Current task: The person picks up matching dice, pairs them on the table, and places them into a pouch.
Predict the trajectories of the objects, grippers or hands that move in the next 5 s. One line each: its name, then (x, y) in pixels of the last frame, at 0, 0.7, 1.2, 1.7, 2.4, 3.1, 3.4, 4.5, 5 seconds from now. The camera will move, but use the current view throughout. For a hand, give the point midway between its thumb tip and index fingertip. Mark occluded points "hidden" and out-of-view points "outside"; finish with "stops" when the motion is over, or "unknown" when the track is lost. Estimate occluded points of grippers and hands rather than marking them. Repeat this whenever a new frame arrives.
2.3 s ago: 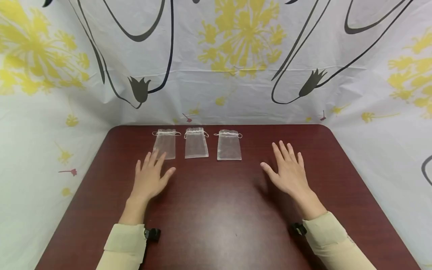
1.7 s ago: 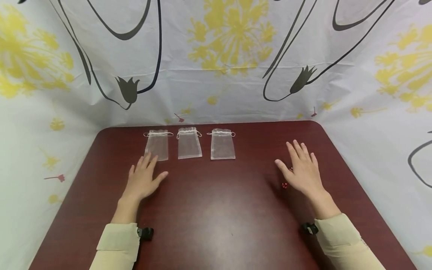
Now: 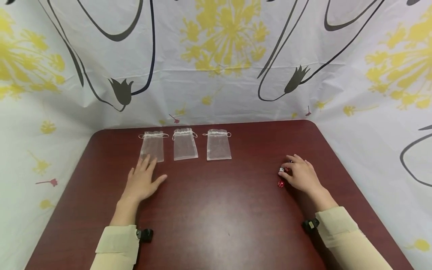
silver die: (281, 170) (282, 166) (279, 158) (277, 159) (246, 160) (209, 169) (200, 174) (192, 195) (193, 195)
right hand: (285, 171) (285, 167) (283, 159) (280, 159) (249, 160) (212, 168) (203, 175) (195, 196) (201, 170)

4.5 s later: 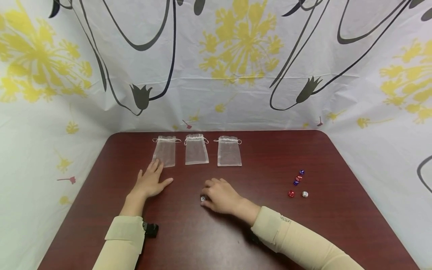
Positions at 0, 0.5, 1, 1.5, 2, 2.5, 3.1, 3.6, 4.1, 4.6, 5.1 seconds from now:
right hand: (205, 200) (213, 174) (227, 154) (241, 152) (265, 154) (286, 153) (309, 156) (314, 164) (310, 185) (309, 191) (311, 193)

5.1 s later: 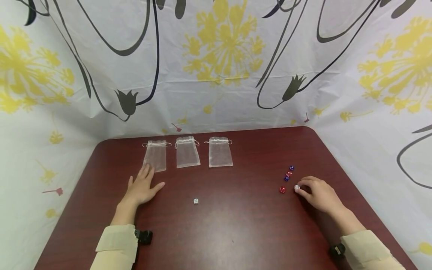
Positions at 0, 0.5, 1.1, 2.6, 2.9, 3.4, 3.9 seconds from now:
silver die: (297, 187) (304, 163) (279, 165) (213, 181) (211, 195) (212, 198) hidden
right hand: (300, 188) (308, 165) (282, 166) (217, 183) (216, 196) (217, 201) (214, 194)

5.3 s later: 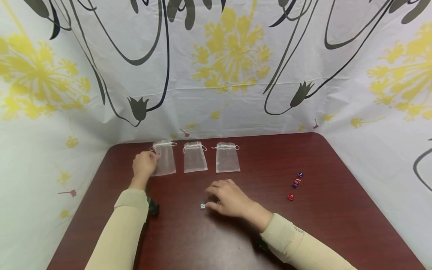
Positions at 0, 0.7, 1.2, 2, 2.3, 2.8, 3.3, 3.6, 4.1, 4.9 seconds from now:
sheer white drawstring pouch: (164, 158) (183, 149) (196, 152) (205, 166) (206, 164) (203, 168) (202, 167) (202, 172) (205, 174) (203, 176)
left hand: (161, 158) (178, 148) (192, 153) (202, 165) (200, 160) (202, 155) (199, 155) (199, 156) (202, 161) (197, 164)
right hand: (209, 199) (214, 180) (220, 164) (220, 156) (220, 155) (220, 156) (220, 156) (217, 158) (215, 161) (214, 165)

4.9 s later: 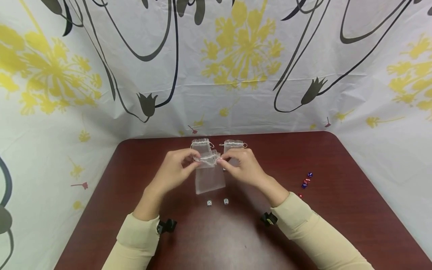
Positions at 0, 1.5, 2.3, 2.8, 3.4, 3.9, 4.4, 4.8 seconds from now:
silver die: (209, 202) (209, 202) (208, 202) (209, 196) (217, 172) (220, 153) (206, 156) (204, 184)
sheer white drawstring pouch: (210, 173) (193, 163) (192, 165) (192, 167) (196, 169) (200, 170) (210, 172) (208, 172)
left hand: (205, 162) (182, 157) (183, 159) (184, 160) (188, 163) (194, 163) (203, 165) (204, 165)
right hand: (222, 162) (211, 189) (209, 203) (212, 199) (219, 174) (222, 156) (208, 158) (207, 159)

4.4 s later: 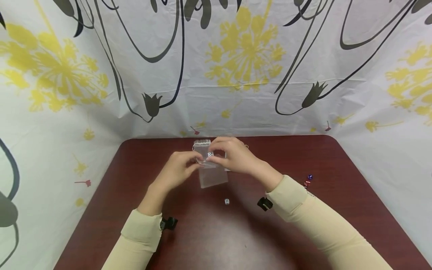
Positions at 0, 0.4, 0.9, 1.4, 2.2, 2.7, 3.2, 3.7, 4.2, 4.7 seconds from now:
silver die: (210, 154) (208, 181) (204, 181) (202, 179) (201, 180) (202, 180) (202, 180) (202, 181) (203, 181) (206, 181)
silver die: (227, 201) (227, 201) (227, 201) (227, 201) (227, 201) (227, 201) (228, 200) (227, 195) (232, 166) (232, 154)
sheer white drawstring pouch: (213, 171) (211, 171) (207, 170) (203, 168) (202, 168) (203, 169) (203, 169) (203, 170) (205, 169) (207, 169)
left hand: (206, 164) (207, 164) (202, 164) (197, 162) (196, 163) (197, 163) (198, 164) (197, 165) (199, 163) (202, 164)
right hand: (211, 157) (210, 158) (219, 157) (230, 164) (226, 184) (225, 196) (227, 203) (228, 198) (233, 167) (232, 156)

